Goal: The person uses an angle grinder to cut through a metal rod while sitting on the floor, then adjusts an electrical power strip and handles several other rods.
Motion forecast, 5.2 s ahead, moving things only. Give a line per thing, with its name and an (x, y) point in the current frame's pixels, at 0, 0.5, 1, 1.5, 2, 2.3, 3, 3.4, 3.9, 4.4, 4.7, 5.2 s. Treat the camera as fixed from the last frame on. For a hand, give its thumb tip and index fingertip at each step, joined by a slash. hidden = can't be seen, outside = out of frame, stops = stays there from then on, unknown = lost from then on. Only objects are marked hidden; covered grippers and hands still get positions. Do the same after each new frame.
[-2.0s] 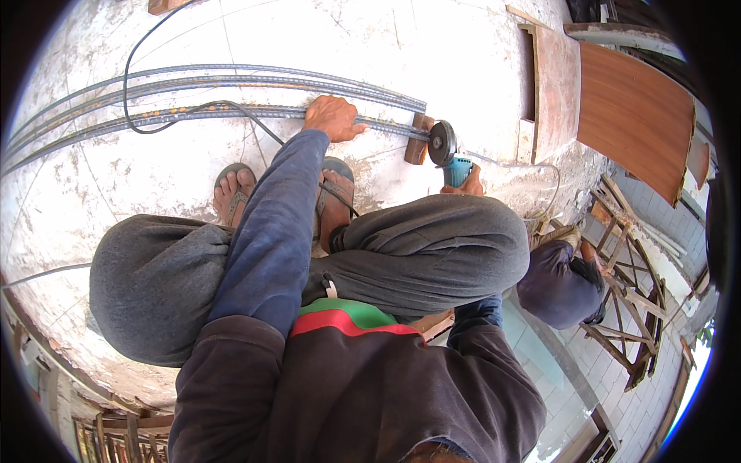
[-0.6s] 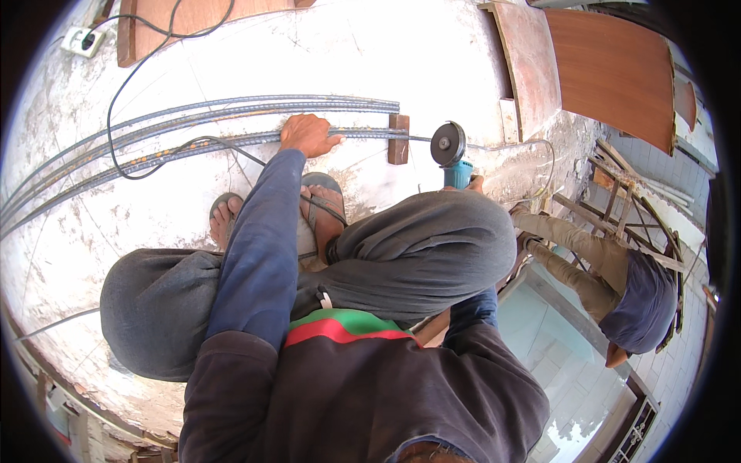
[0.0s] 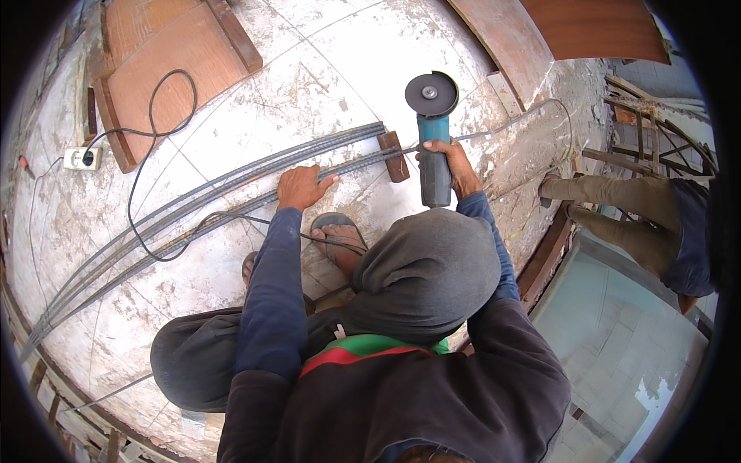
teal angle grinder: (433, 133) (339, 79) (327, 65) (314, 74) stops
long steel rebar rod: (226, 218) (156, 264) (156, 264) (156, 264) (244, 211) (239, 210) (248, 194) (313, 194) (286, 197) (234, 223) (177, 251) (189, 241)
bent rebar offcut: (521, 115) (521, 115) (521, 115) (521, 115) (521, 115) (521, 115) (528, 125) (548, 136) (530, 129) (512, 124) stops
left hand: (339, 178)/(315, 177) (329, 159)/(357, 162) (272, 167)/(266, 171) (247, 170)/(243, 170) (313, 192)/(312, 173) (312, 188)/(307, 175) (326, 172)/(314, 165) (334, 168)/(327, 161) (330, 162)/(323, 161) (339, 174)/(331, 168) (319, 179)/(319, 174) (226, 222)/(229, 204)
right hand: (429, 144)/(427, 141) (334, 67)/(327, 76) (324, 49)/(318, 55) (312, 61)/(311, 71) (288, 81)/(308, 92) (302, 136)/(307, 128) (417, 145)/(426, 138) (451, 138)/(452, 134) (429, 136)/(420, 124) (415, 142)/(417, 132) (332, 173)/(337, 161) (328, 178)/(342, 168)

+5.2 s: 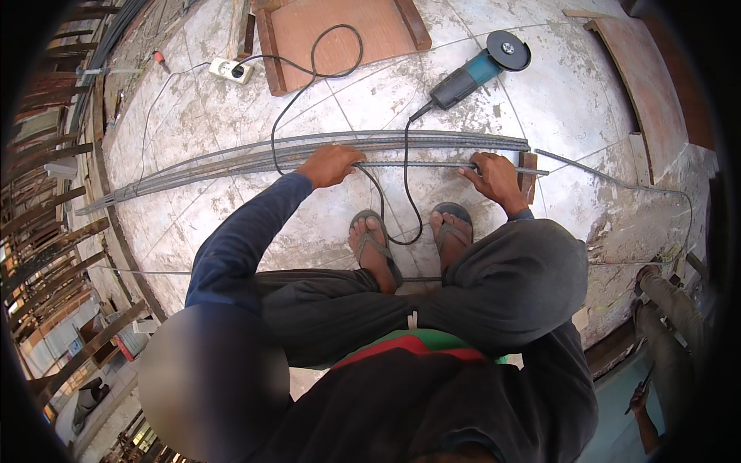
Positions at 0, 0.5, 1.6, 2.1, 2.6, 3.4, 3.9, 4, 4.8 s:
teal angle grinder: (478, 71) (478, 71) (478, 71) (478, 71) (478, 71) (478, 71) (473, 88) (460, 112) (122, 226)
long steel rebar rod: (324, 166) (330, 163) (325, 145) (328, 145) (325, 143) (357, 138) (352, 135) (340, 128) (305, 156)
left hand: (355, 172)/(364, 158) (276, 66)/(270, 68) (298, 173)/(297, 169) (232, 214)/(236, 226) (321, 195)/(323, 179) (456, 117)/(443, 74) (456, 120)/(446, 95) (437, 143)/(429, 115) (155, 272)/(155, 249)
right hand: (462, 171)/(477, 167) (462, 167)/(475, 160) (475, 148)/(489, 144) (471, 148)/(485, 143) (474, 138)/(489, 137) (469, 135)/(489, 131) (480, 119)/(498, 114) (480, 113)/(499, 110) (464, 131)/(470, 120)

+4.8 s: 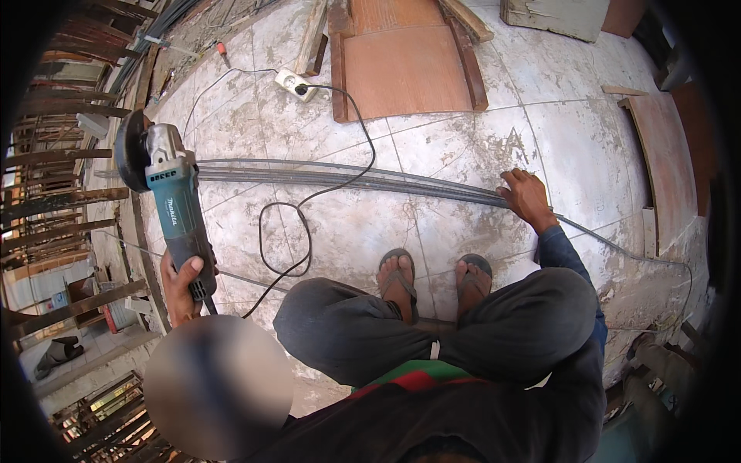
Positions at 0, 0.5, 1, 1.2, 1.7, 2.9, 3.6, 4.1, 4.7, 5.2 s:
teal angle grinder: (176, 203) outside (420, 12) (427, 51) (424, 33) (409, 33) stops
long steel rebar rod: (347, 185) (251, 182) stops
left hand: (197, 258)/(197, 236) outside (427, 87)/(402, 55) (339, 172)/(297, 146) (317, 260)/(284, 243) (263, 22)/(264, 21) (360, 301)/(350, 291) (338, 254)/(332, 239) (339, 219)/(300, 196) (328, 255)/(271, 232)
right hand: (501, 191)/(507, 182) outside/(347, 0) (438, 60)/(444, 63) (439, 81)/(441, 84) (425, 45)/(428, 50) outside/(393, 17) (467, 161)/(464, 143) (514, 207)/(513, 202) (533, 156)/(522, 156) (484, 110)/(481, 111)

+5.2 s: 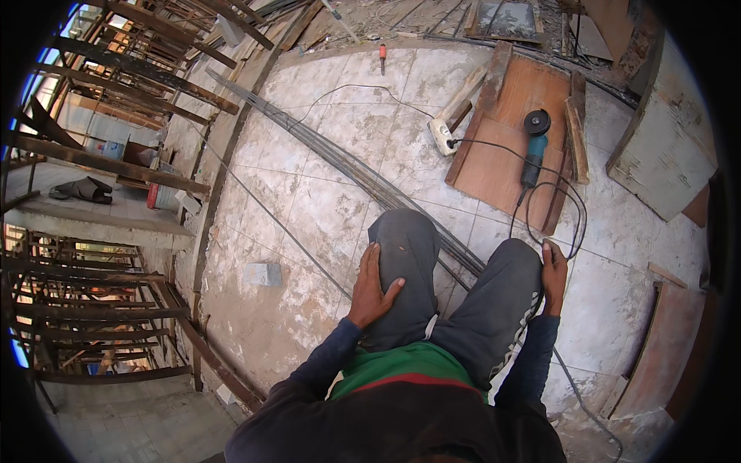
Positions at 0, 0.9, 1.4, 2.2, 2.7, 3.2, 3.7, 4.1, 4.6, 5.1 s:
white power strip: (442, 137) (442, 137) (442, 137) (442, 137) (442, 137) (442, 137) (442, 137) (442, 137) (442, 137) (399, 152)
long steel rebar rod: (359, 162) (359, 162) (359, 162) (359, 162) (359, 162) (305, 114) (326, 130) (356, 138) (364, 146) (364, 146)
left hand: (401, 280)/(375, 245) (311, 253)/(292, 245) (290, 188)/(284, 192) (348, 165)/(345, 154) (348, 177)/(347, 163) (338, 177)/(337, 167) (314, 154)/(313, 149) (321, 119)/(316, 109) (326, 121)/(324, 112) (396, 160)/(408, 164)
right hand: (547, 244)/(547, 241) (501, 175)/(516, 165) (495, 179)/(511, 168) (467, 197)/(472, 201) (431, 215)/(439, 226) (369, 164)/(374, 157) (399, 189)/(408, 190) (407, 187)/(416, 188) (460, 150)/(465, 145) (407, 152)/(416, 157)

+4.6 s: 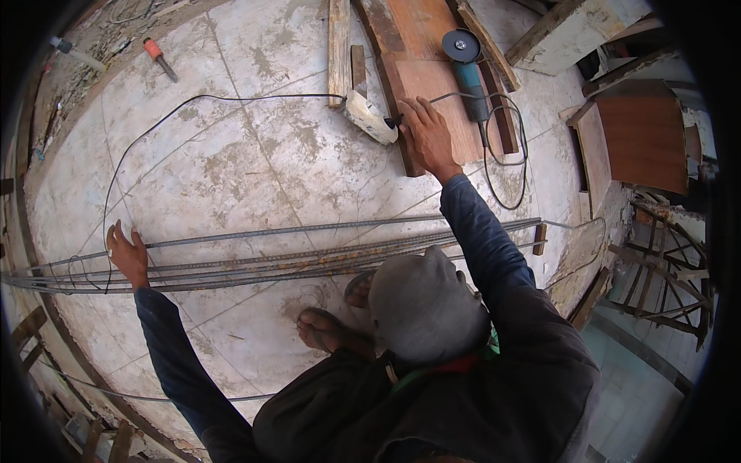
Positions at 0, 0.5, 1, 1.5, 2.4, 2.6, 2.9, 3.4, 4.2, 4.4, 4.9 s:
white power strip: (370, 118) (341, 192) (341, 250) (274, 250) (252, 370) (262, 340) (270, 309) (267, 222) (303, 97) outside (435, 57)
long steel rebar rod: (284, 278) (284, 278) (284, 278) (284, 278) (284, 278) (284, 278) (198, 305) (185, 314) (203, 298) (211, 294) (212, 283)
long steel rebar rod: (284, 229) (284, 229) (284, 229) (284, 229) (284, 229) (284, 229) (186, 258) (154, 278) (180, 266) stops
left hand: (138, 226)/(123, 216) (347, 208)/(342, 192) (376, 273)/(333, 234) (316, 262)/(270, 238) (269, 357)/(246, 358) (282, 335)/(262, 328) (288, 308)/(265, 300) (270, 244)/(275, 219) (264, 257)/(287, 225) (255, 272)/(282, 235) (270, 272)/(284, 268)
right hand: (407, 127)/(411, 115) (381, 187)/(384, 182) (390, 267)/(392, 250) (419, 43)/(420, 24) (304, 271)/(287, 256) (305, 261)/(297, 255) (307, 257)/(301, 245) (313, 287)/(302, 276) (279, 129)/(285, 96) outside (442, 78)/(398, 48)

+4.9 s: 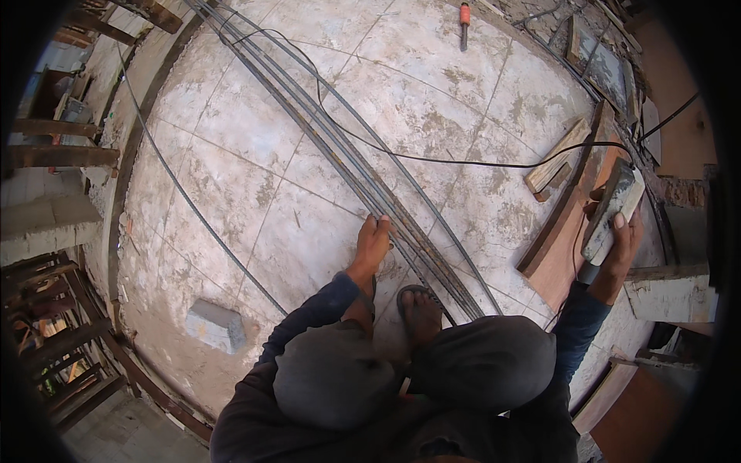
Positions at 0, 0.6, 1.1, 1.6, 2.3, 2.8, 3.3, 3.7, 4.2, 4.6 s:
white power strip: (614, 212) (414, 213) (402, 222) (453, 193) (465, 192) (699, 210) (605, 142) (513, 146) (502, 169) (448, 173)
long steel rebar rod: (336, 168) (342, 167) (342, 167) (342, 167) (342, 167) (342, 167) (342, 167) (338, 172) (325, 169) (320, 164)
long steel rebar rod: (382, 145) (382, 140) (379, 141) (385, 147) (352, 136) (360, 137) (370, 156) stops
left hand: (384, 212)/(391, 222) (400, 209)/(411, 209) (393, 208)/(386, 206) (430, 185)/(443, 187) (423, 198)/(444, 200) (443, 206)/(451, 210) (357, 179)/(348, 176) (367, 185)/(373, 187) (362, 194)/(347, 178) (369, 184)/(366, 187)
right hand: (624, 218)/(613, 186) (414, 230)/(433, 205) (437, 223)/(444, 227) (450, 242)/(456, 234) (479, 209)/(500, 190) (685, 208)/(683, 212) (611, 158)/(610, 153) (528, 162)/(528, 159) (510, 186)/(518, 178) (458, 192)/(469, 176)

